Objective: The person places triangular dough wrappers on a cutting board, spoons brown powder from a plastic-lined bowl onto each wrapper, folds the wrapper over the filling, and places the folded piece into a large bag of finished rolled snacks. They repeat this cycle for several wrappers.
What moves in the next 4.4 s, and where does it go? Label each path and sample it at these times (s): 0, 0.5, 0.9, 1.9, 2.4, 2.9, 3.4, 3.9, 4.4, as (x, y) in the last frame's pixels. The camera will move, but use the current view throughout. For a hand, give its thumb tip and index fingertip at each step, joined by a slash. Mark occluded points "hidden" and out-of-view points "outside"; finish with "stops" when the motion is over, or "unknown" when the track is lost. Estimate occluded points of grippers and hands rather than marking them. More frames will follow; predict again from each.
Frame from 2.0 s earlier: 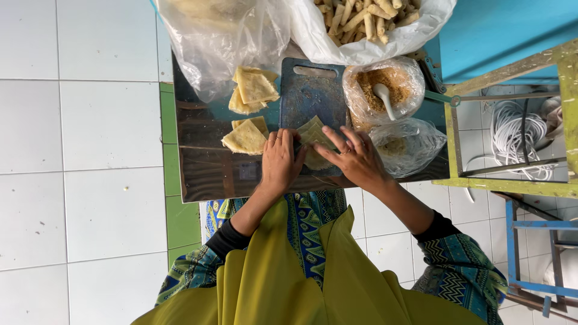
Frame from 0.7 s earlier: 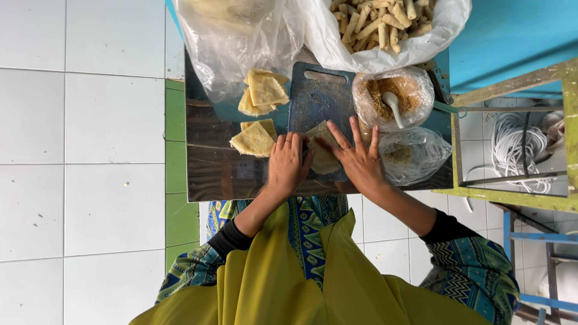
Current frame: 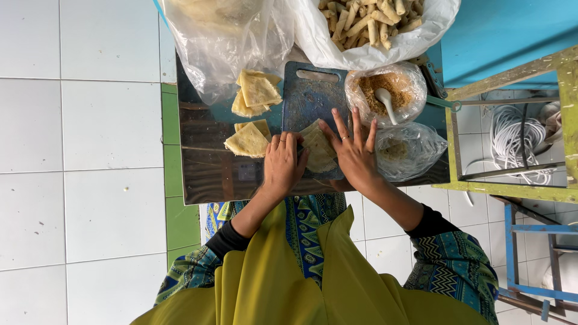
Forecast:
white plastic spoon: (386, 101) (386, 101) (386, 101) (381, 102) (386, 103) (394, 100) (343, 149) (322, 159) (354, 142)
left hand: (308, 151)/(298, 141) (300, 145)/(297, 138) (304, 149)/(293, 140) (294, 150)/(291, 142) (296, 159)/(289, 156) (299, 158)/(290, 148) (299, 164)/(291, 149) (297, 162)/(292, 148) (287, 160)/(287, 152)
right hand: (345, 143)/(321, 122) (326, 151)/(321, 136) (336, 146)/(312, 133) (382, 128)/(384, 114) (399, 116)/(398, 110) (426, 106)/(421, 103) (379, 162)/(375, 157) (350, 174)/(345, 169) (383, 165)/(382, 159)

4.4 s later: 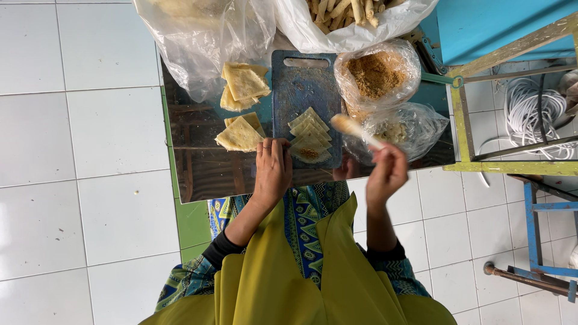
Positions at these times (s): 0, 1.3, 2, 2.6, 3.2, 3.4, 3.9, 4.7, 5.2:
white plastic spoon: (354, 129) (391, 80) (391, 80) (391, 80) (391, 80) (391, 80) (391, 80) (386, 81) (383, 82)
triangular dough wrapper: (311, 150) (306, 155) (309, 149) (309, 151) (311, 146) (309, 146) (309, 135) hidden hidden
left hand: (287, 152)/(286, 144) (294, 165)/(298, 153) (303, 153)/(301, 146) (304, 148)/(299, 145) (305, 142)/(299, 139) (301, 144)/(302, 141) (301, 135)/(298, 127) (307, 143)/(298, 140) (309, 146)/(299, 139)
right hand: (386, 150)/(384, 144) (314, 162)/(314, 151) (315, 149)/(318, 143) (316, 150)/(323, 149) (320, 146)/(321, 140) (318, 150)/(317, 142) (325, 145)/(316, 132) (385, 35)/(394, 13) (398, 90)/(400, 88)

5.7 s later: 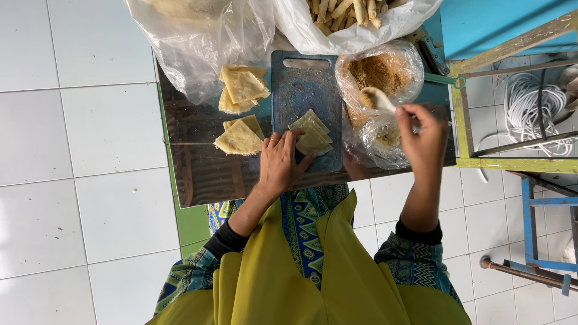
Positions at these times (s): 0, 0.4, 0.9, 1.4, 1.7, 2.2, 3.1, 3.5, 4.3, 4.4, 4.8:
white plastic spoon: (379, 100) (325, 140) (321, 143) (386, 77) stops
left hand: (314, 156)/(301, 132) (311, 155)/(301, 130) (308, 151)/(299, 128) (304, 153)/(299, 135) (297, 157)/(297, 139) (302, 154)/(304, 141) (305, 142)/(297, 125) (301, 141)/(302, 138) (303, 134)/(298, 133) (301, 140)/(302, 138) (303, 130)/(299, 124)
right hand: (398, 111)/(400, 108) (343, 144)/(344, 140) (339, 152)/(342, 147) (350, 129)/(355, 124) (325, 150)/(332, 147) (326, 151)/(333, 142) (311, 139)/(324, 131) (318, 142)/(318, 138) (320, 139)/(317, 133) (320, 144)/(318, 136) (321, 130)/(328, 125)

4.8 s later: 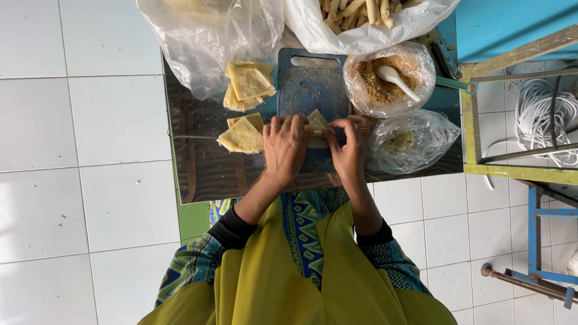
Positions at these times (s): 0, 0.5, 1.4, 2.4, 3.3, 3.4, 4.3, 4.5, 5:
white plastic spoon: (395, 79) (395, 79) (395, 79) (391, 79) (330, 131) (329, 131) (391, 81) stops
triangular dough wrapper: (316, 131) (316, 131) (316, 131) (316, 131) (316, 131) (316, 131) (311, 141) (301, 154) (298, 156)
left hand: (308, 130)/(304, 124) (308, 126)/(304, 123) (311, 130)/(305, 124) (309, 133)/(306, 123) (314, 141)/(308, 118) (313, 141)/(307, 118) (298, 137)/(294, 121) (288, 156)/(284, 140) (288, 166)/(280, 150)
right hand: (327, 131)/(333, 126) (330, 141)/(320, 124) outside (414, 90)/(410, 81) (354, 141)/(349, 132) (351, 145)/(347, 132) (397, 101)/(403, 90) (323, 150)/(331, 146) (310, 157)/(314, 152)

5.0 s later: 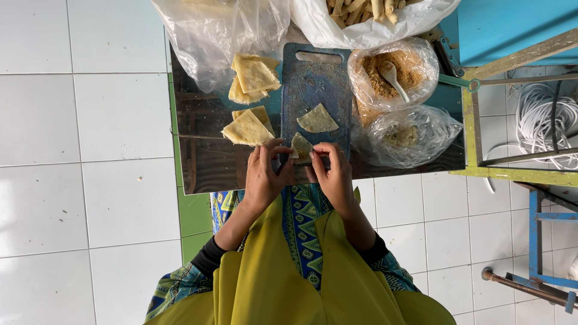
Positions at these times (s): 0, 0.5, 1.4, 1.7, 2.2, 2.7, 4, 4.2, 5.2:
white plastic spoon: (393, 79) (393, 79) (393, 79) (393, 79) (393, 79) (393, 79) (391, 69) (395, 72) (328, 130)
triangular dough wrapper: (302, 150) (299, 149) (300, 146) (301, 144) (301, 139) (301, 134) hidden hidden hidden
left hand: (290, 163)/(283, 146) (290, 156)/(291, 152) (294, 148)/(290, 146) (294, 152)/(296, 146) (294, 145)/(295, 140) (294, 129)/(284, 120) (311, 121)/(306, 111) (307, 126)/(300, 116) (315, 141)/(304, 116)
right hand: (313, 154)/(317, 148) (307, 163)/(311, 147) (310, 146)/(309, 143) (311, 152)/(309, 145) (311, 143)/(309, 137) (308, 143)/(304, 134) (407, 77)/(407, 76) (416, 76)/(416, 77) (350, 138)/(350, 134)

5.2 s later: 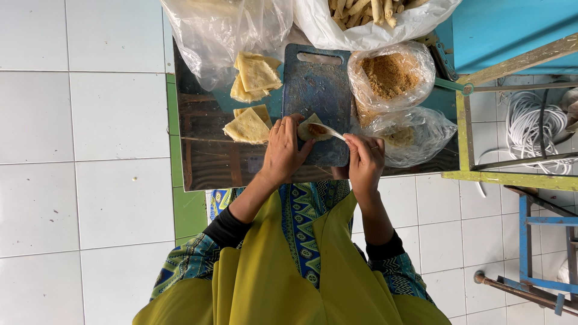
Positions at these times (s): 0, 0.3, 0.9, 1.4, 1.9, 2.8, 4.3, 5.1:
white plastic spoon: (326, 131) (327, 130) (396, 95) (402, 84) stops
left hand: (313, 142)/(302, 117) (314, 142)/(303, 116) (298, 132)/(297, 117) (299, 136)/(299, 121) (299, 139)/(299, 122) (298, 139)/(302, 136) (304, 129)/(297, 128) (306, 125)/(301, 124)
right hand: (348, 139)/(348, 135) (348, 138)/(348, 134) (423, 115)/(420, 111) (343, 136)/(340, 125) (345, 153)/(337, 145) (316, 144)/(326, 123) (312, 135)/(315, 115) (317, 127)/(319, 124)

